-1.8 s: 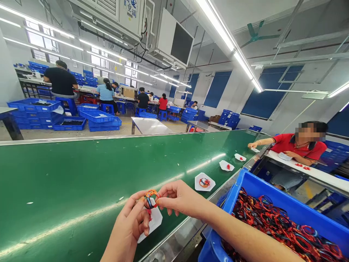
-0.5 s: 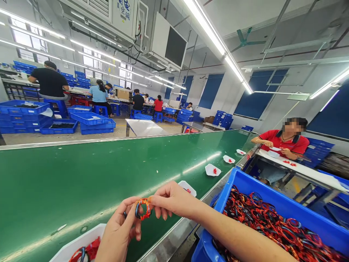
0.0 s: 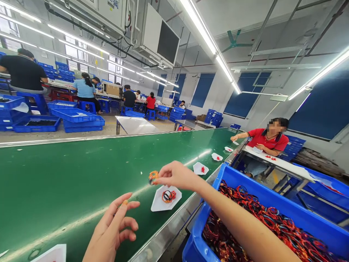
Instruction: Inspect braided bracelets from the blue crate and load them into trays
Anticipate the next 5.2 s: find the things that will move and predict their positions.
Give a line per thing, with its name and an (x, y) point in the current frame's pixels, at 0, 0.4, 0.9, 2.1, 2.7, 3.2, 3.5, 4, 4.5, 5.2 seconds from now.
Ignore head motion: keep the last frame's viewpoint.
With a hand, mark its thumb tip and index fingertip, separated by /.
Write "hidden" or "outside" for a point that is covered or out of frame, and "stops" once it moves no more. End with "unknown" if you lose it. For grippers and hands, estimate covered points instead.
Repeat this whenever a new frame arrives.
red and black braided bracelet: (154, 177) (194, 171) (188, 176) stops
red and black braided bracelet: hidden (122, 216) (128, 219) (129, 236) (122, 233) (134, 210) (149, 194) (142, 208) (135, 203) (131, 202)
left hand: (131, 201)/(131, 195) (120, 194)/(134, 190) (107, 204)/(142, 192) (82, 225)/(101, 261) (61, 214)/(138, 202) (109, 247)/(154, 210) (117, 218)/(143, 195) (145, 217)/(136, 220) (134, 205)/(123, 201) (127, 199)/(121, 198)
right hand: (156, 183)/(159, 183) (192, 167)/(195, 169) (141, 208)/(130, 213) (140, 233)/(138, 229) (136, 215)/(119, 199) (133, 234)/(121, 217) (134, 210)/(133, 196) (133, 227)/(128, 210) (131, 224)/(126, 194) (137, 212)/(129, 184)

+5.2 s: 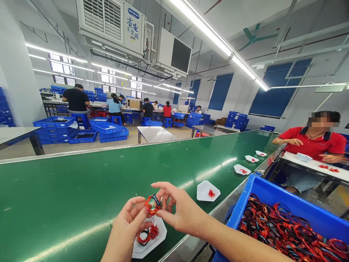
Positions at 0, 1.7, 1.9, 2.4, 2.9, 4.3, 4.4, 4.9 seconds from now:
red and black braided bracelet: (153, 205) (187, 211) stops
red and black braided bracelet: hidden hidden hidden hidden (141, 211) (147, 199) (147, 200) (144, 204)
bunch of red and black braided bracelets: hidden hidden (272, 226) (189, 206) (143, 227) (136, 232) stops
left hand: (150, 202)/(145, 201) (179, 235)/(176, 249) (179, 237)/(176, 252) (157, 211)/(176, 221) (143, 209)/(150, 211) (143, 207)/(146, 204) stops
right hand: (158, 215)/(151, 188) (265, 250)/(250, 224) (269, 230)/(261, 225) (179, 211)/(174, 210) (136, 237)/(134, 208) (155, 210)/(144, 186) (155, 211)/(143, 186) (154, 214)/(140, 188)

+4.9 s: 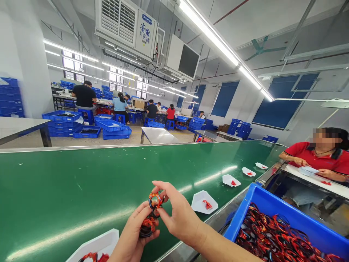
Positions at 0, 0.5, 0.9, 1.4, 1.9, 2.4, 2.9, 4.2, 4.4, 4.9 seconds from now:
red and black braided bracelet: (155, 200) (156, 200) (158, 200) (183, 213) (95, 260) stops
red and black braided bracelet: hidden hidden (157, 215) (157, 209) (161, 203) (164, 205) (164, 206) (188, 200) stops
bunch of red and black braided bracelets: (147, 226) (148, 227) (148, 228) (147, 225) (147, 225) (152, 232) (152, 232) (151, 226) (150, 229) (149, 228)
left hand: (154, 202)/(155, 201) (153, 204)/(157, 203) (154, 205)/(157, 205) (154, 203)/(157, 203) (153, 203)/(157, 198) (161, 208)/(164, 207) (161, 208)/(164, 208) (153, 199)/(162, 207) stops
right hand: (163, 210)/(154, 185) (163, 212)/(154, 185) (162, 211)/(156, 185) (181, 214)/(175, 199) (165, 200)/(166, 208) (166, 198)/(164, 210) (166, 199)/(166, 207) (158, 221)/(154, 213) (161, 209)/(156, 208) (158, 214)/(157, 204)

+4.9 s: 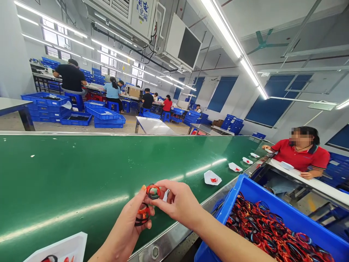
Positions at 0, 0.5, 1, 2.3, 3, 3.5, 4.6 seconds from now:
red and black braided bracelet: (153, 192) (154, 190) (152, 192) (189, 192) stops
bunch of red and black braided bracelets: (142, 215) (140, 212) (139, 210) (149, 205) (160, 195) stops
left hand: (146, 187)/(156, 194) (151, 193)/(150, 181) (153, 194)/(152, 182) (143, 186)/(157, 188) (150, 192)/(157, 192) (154, 195)/(159, 194) (159, 199)/(155, 187)
right hand: (152, 201)/(152, 192) (153, 200)/(153, 182) (154, 199)/(151, 187) (154, 212)/(155, 216) (163, 189)/(167, 199) (162, 189)/(163, 198) (165, 189)/(159, 188)

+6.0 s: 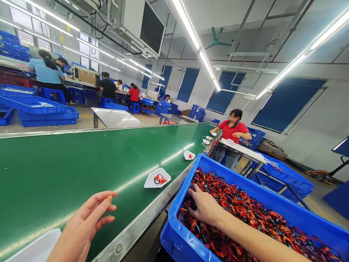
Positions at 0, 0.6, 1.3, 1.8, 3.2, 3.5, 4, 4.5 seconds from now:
bunch of red and black braided bracelets: hidden (191, 201) (150, 179) (77, 201) (67, 199) (65, 200) (69, 201) (76, 204)
red and black braided bracelet: hidden hidden hidden hidden (102, 172) (103, 171) (144, 164) hidden
left hand: (112, 199)/(115, 196) (113, 200)/(116, 199) (98, 192)/(120, 188) (74, 193)/(82, 191) (59, 192)/(64, 189) (58, 192)/(65, 190) (64, 192)/(74, 186) (79, 193)/(86, 188)
right hand: (190, 208)/(187, 194) (191, 207)/(186, 197) (146, 180)/(142, 176) (77, 211)/(75, 188) (103, 170)/(102, 171) (104, 171)/(102, 170) (144, 163)/(138, 167) (91, 201)/(83, 193)

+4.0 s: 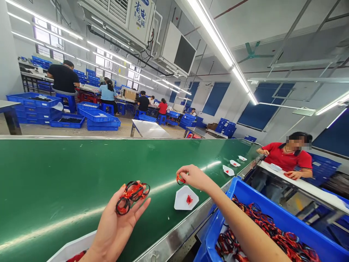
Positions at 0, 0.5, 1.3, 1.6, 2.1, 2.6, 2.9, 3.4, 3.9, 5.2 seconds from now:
bunch of red and black braided bracelets: (131, 196) (137, 201) (140, 203) (139, 200) (139, 200) (139, 201) (139, 202) (140, 202) (142, 202) (130, 199)
red and black braided bracelet: (182, 177) hidden hidden (161, 215) (161, 215) hidden hidden hidden hidden hidden
red and black braided bracelet: hidden hidden (156, 196) (157, 181) (158, 181) (157, 183) (154, 183) (169, 178) (209, 186) (209, 186)
left hand: (129, 188)/(134, 185) (137, 192)/(141, 189) (143, 194)/(147, 194) (139, 191)/(144, 192) (139, 191)/(147, 191) (140, 192)/(147, 191) (139, 192)/(147, 191) (141, 193)/(149, 191) (142, 193)/(151, 190) (131, 191)/(139, 189)
right hand: (182, 177)/(177, 179) (149, 202)/(143, 193) (150, 200)/(147, 200) (160, 179)/(163, 187) (160, 182)/(162, 187) (158, 182)/(161, 188) (157, 180)/(159, 190) (175, 177)/(175, 183) (207, 174)/(209, 175) (160, 202)/(156, 199)

